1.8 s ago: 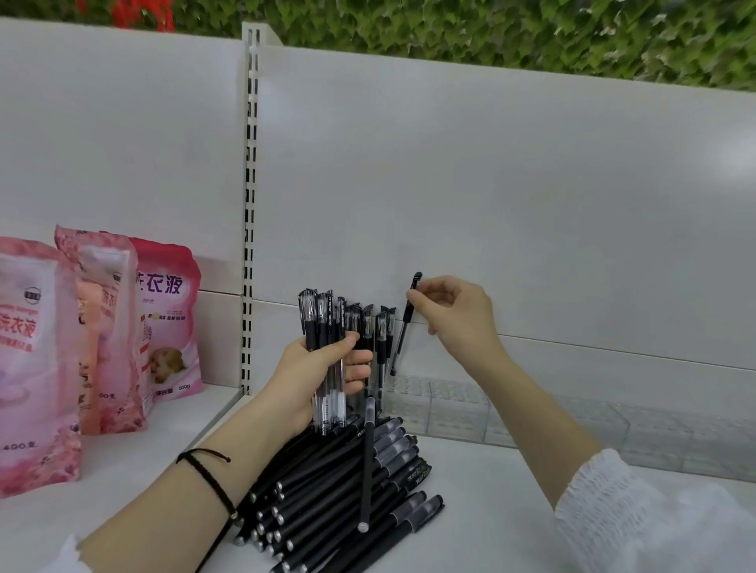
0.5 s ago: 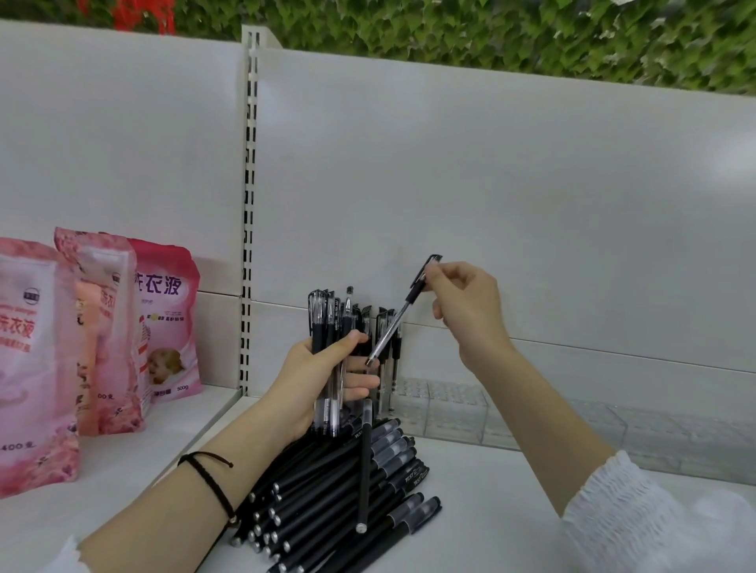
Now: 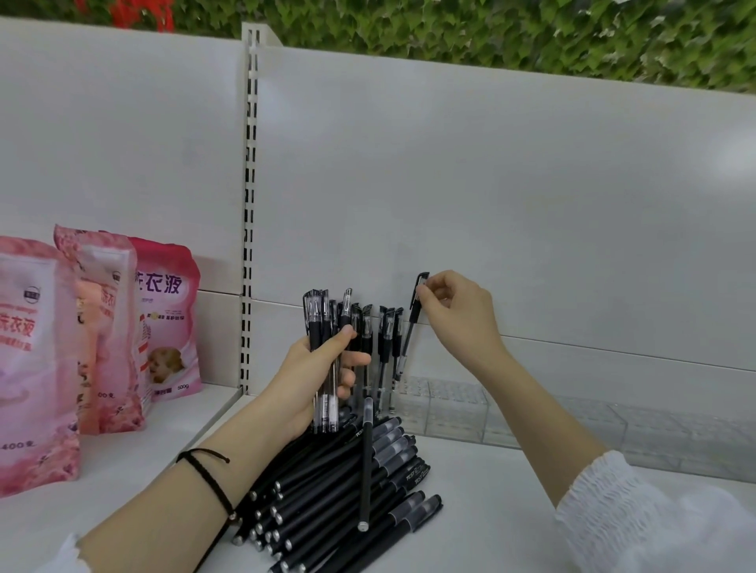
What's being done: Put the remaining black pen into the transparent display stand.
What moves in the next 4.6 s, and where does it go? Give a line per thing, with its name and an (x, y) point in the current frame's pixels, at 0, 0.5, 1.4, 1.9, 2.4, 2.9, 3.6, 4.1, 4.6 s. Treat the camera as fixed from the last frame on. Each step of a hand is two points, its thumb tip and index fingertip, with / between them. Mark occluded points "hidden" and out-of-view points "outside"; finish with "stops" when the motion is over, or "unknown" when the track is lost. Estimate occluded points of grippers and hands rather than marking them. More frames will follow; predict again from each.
bunch of transparent pens: (326, 358) (331, 356) (324, 353) (319, 355) (325, 356) (344, 358) (330, 360) (335, 362) (338, 366)
transparent pen with black grip: (410, 326) (395, 352) hidden hidden hidden hidden hidden hidden hidden
transparent pen with black grip: hidden hidden (391, 316) (415, 330) (403, 340) (396, 360) hidden hidden hidden
transparent pen with black grip: hidden hidden hidden hidden hidden hidden (441, 294) (419, 328) (417, 342)
left hand: (355, 326)/(356, 336) (363, 323)/(366, 331) (351, 321)/(358, 325) (348, 324)/(348, 329) (350, 324)/(345, 328) (377, 333)/(370, 338) (357, 325)/(362, 342) (361, 327)/(366, 331) (362, 336)/(363, 341)
right hand: (420, 281)/(419, 291) (394, 322)/(403, 332) (430, 272)/(427, 275) (433, 281)/(426, 280) (410, 298)/(403, 296) (388, 290)/(393, 302) (471, 248)/(466, 251) (425, 281)/(424, 283) (419, 294)/(426, 307)

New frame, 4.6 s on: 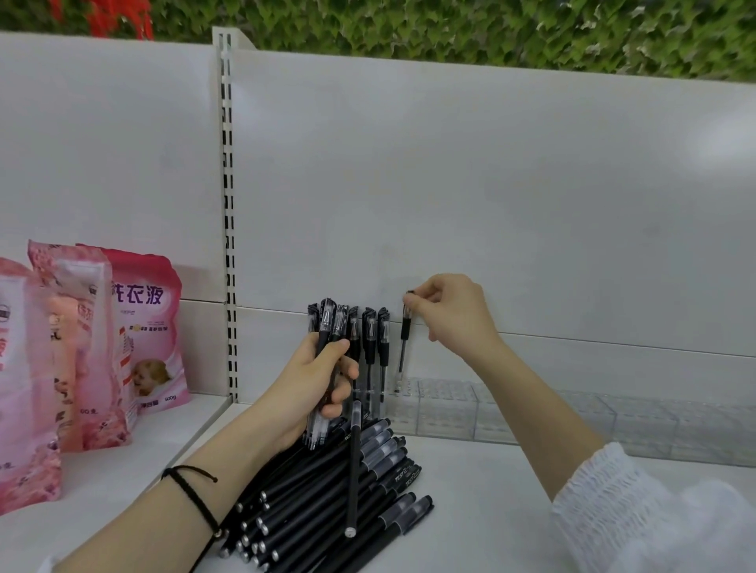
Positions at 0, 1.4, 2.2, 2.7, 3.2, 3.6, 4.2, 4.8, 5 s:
bunch of transparent pens: (325, 370) (316, 366) (332, 366) (320, 366) (318, 366) (340, 366) hidden hidden hidden
transparent pen with black grip: (403, 343) (396, 359) hidden hidden hidden hidden hidden hidden hidden
transparent pen with black grip: hidden (411, 326) (397, 359) (397, 359) (397, 359) hidden hidden hidden hidden
transparent pen with black grip: hidden hidden (356, 357) (409, 323) (407, 336) (395, 364) stops
left hand: (348, 339)/(349, 344) (336, 329)/(347, 339) (362, 339)/(369, 341) (341, 331)/(351, 355) (340, 329)/(349, 351) (359, 343)/(356, 345) (350, 333)/(365, 356) (340, 332)/(354, 350) (340, 330)/(354, 349)
right hand: (404, 294)/(411, 306) (417, 290)/(418, 295) (372, 299)/(385, 324) (423, 276)/(422, 287) (414, 289)/(416, 300) (390, 292)/(413, 321) (435, 274)/(431, 285) (427, 282)/(426, 293) (423, 285)/(421, 296)

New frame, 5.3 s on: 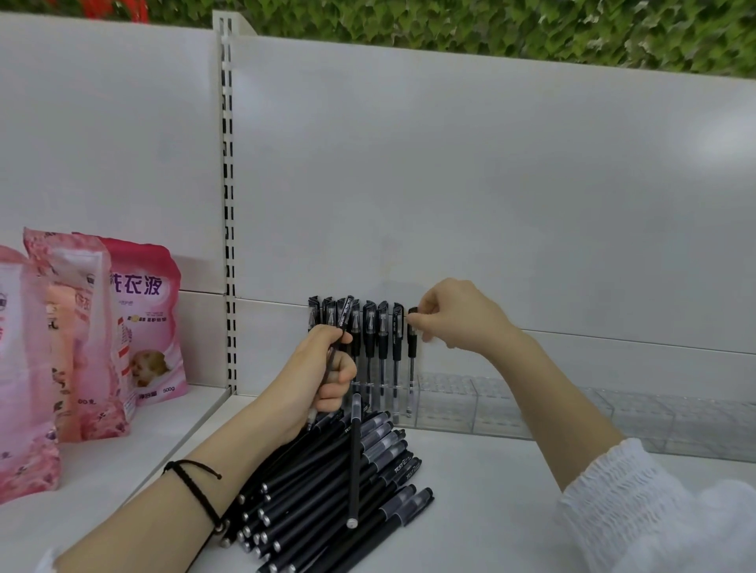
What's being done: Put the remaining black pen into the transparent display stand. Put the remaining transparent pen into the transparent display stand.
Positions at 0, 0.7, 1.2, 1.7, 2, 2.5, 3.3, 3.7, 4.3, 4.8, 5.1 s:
transparent pen with black grip: (330, 357) (364, 350) (431, 320) (419, 377) (420, 400) stops
black pen: (354, 462) (354, 462) (354, 462) (354, 462) (354, 462) (351, 457) (334, 384) hidden hidden hidden hidden
black pen: hidden hidden hidden hidden hidden hidden (347, 395) (322, 396) (321, 402) hidden hidden
black pen: hidden hidden hidden hidden hidden hidden hidden (333, 469) (337, 474) (339, 409) (333, 409)
left hand: (339, 331)/(353, 342) (369, 336)/(373, 348) (373, 377)/(348, 381) (367, 386)/(346, 382) (350, 393)/(331, 394) (374, 410)/(324, 423) (348, 357)/(349, 384) (339, 359)/(352, 382) (337, 359)/(345, 386) (356, 366)/(352, 392) (355, 364)/(345, 385)
right hand: (409, 308)/(419, 326) (372, 298)/(377, 307) (435, 274)/(438, 282) (416, 330)/(440, 338) (409, 412)/(425, 407) (387, 421)/(405, 436) (382, 363)/(386, 362) (385, 439)/(376, 423) (393, 451)/(392, 437) (390, 392)/(390, 371) (403, 460)/(398, 449)

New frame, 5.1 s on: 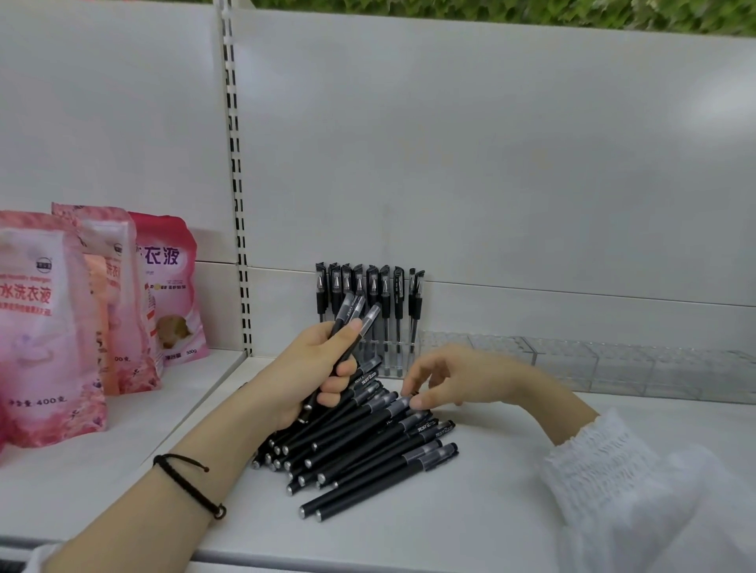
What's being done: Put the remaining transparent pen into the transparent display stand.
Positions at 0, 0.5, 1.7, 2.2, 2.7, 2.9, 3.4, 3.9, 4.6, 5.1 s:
black pen: (358, 431) (363, 394) hidden hidden hidden hidden hidden hidden hidden hidden
pair of black pens: hidden hidden (370, 426) (382, 396) (375, 375) hidden hidden hidden hidden hidden
pair of black pens: hidden hidden hidden hidden hidden (377, 474) (402, 459) (424, 440) (484, 418) (494, 399)
black pen: hidden hidden hidden hidden hidden (388, 484) (414, 468) (437, 447) (504, 436) (507, 440)
bunch of black pens: (334, 356) (338, 354) (346, 358) (349, 361) (362, 375) (350, 361) (349, 360) (356, 365) (355, 365) (365, 365)
left hand: (361, 318)/(352, 337) (365, 326)/(365, 343) (374, 327)/(370, 344) (378, 340)/(383, 352) (399, 345)/(399, 359) (388, 343)/(375, 348) (384, 340)/(370, 348) (392, 345)/(381, 351) (392, 346)/(380, 354) (398, 343)/(395, 353)
right hand: (406, 403)/(402, 395) (409, 364)/(408, 358) (416, 397)/(408, 391) (427, 358)/(419, 353) (414, 332)/(405, 316) (428, 388)/(421, 373) (440, 429)/(420, 411) (415, 392)/(451, 396) (435, 409)/(451, 400) (441, 384)/(457, 383)

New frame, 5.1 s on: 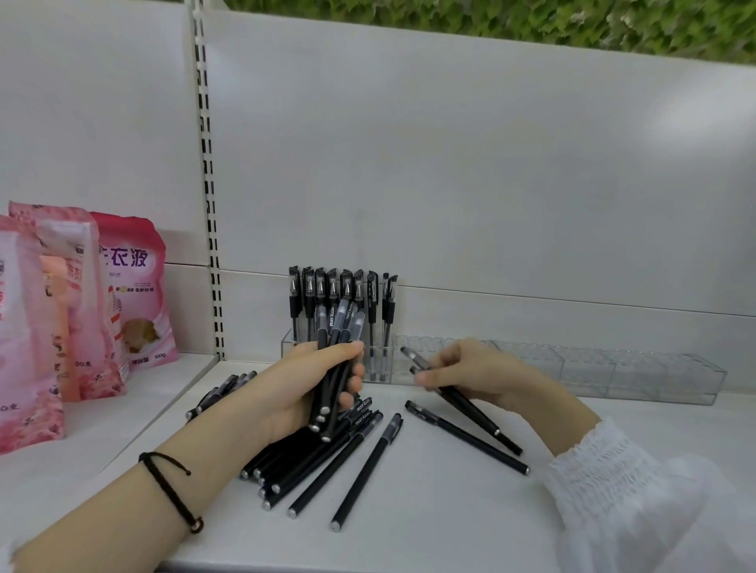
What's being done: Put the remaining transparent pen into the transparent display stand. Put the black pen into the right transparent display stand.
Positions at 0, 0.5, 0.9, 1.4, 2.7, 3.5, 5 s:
pair of black pens: (462, 402) (425, 361) (393, 362) hidden hidden hidden hidden
pair of black pens: hidden hidden hidden hidden (419, 452) (438, 402) hidden
bunch of black pens: (335, 370) (394, 384) (376, 373) (355, 359) (343, 340) (346, 343) (416, 362)
left hand: (368, 347)/(365, 357) (418, 353)/(437, 367) (410, 341)/(411, 354) (387, 333)/(388, 353) (367, 310)/(364, 334) (380, 330)/(378, 346) (445, 376)/(445, 362)
right hand: (412, 387)/(428, 387) (415, 320)/(416, 330) (400, 324)/(400, 339) (414, 409)/(433, 408) (384, 419)/(398, 396) (399, 382)/(400, 379) (432, 330)/(431, 293)

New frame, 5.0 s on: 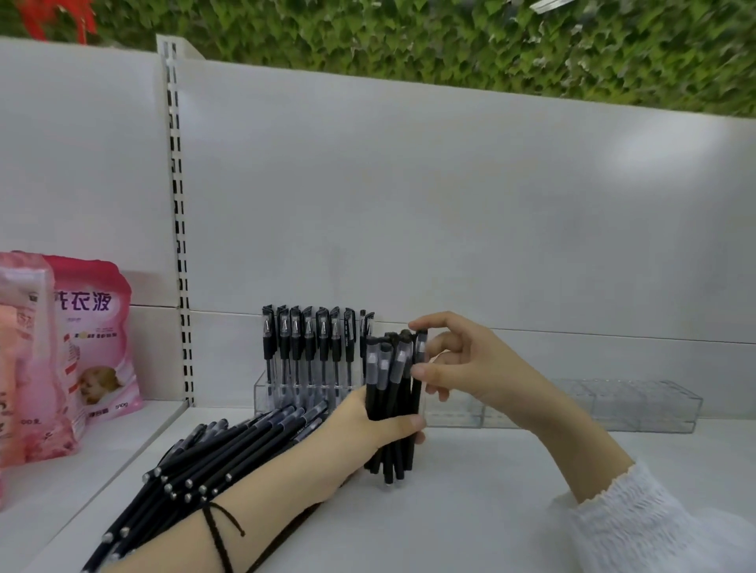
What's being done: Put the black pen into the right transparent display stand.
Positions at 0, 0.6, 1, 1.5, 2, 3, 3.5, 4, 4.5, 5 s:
bunch of black pens: (393, 405) (465, 377) (447, 372) (434, 373) (438, 378) (440, 383) (448, 385) (441, 387) stops
black pen: (416, 396) (492, 368) (506, 311) (500, 329) (503, 331) (497, 344) (499, 366) stops
black pen: hidden hidden hidden hidden hidden hidden (465, 370) (510, 319) (516, 331) (508, 342)
left hand: (423, 420)/(424, 404) (496, 374)/(492, 361) (479, 365)/(469, 362) (467, 364)/(450, 364) (469, 368)/(457, 371) (473, 374)/(455, 375) (476, 374)/(468, 369) (473, 376)/(465, 371) (474, 383)/(468, 380) (472, 383)/(468, 380)
right hand: (409, 371)/(406, 332) (473, 325)/(484, 329) (503, 306)/(500, 314) (493, 317)/(499, 326) (499, 319)/(505, 331) (494, 331)/(499, 341) (486, 356)/(510, 367) (510, 283)/(512, 305) (512, 300)/(522, 313) (503, 321)/(515, 313)

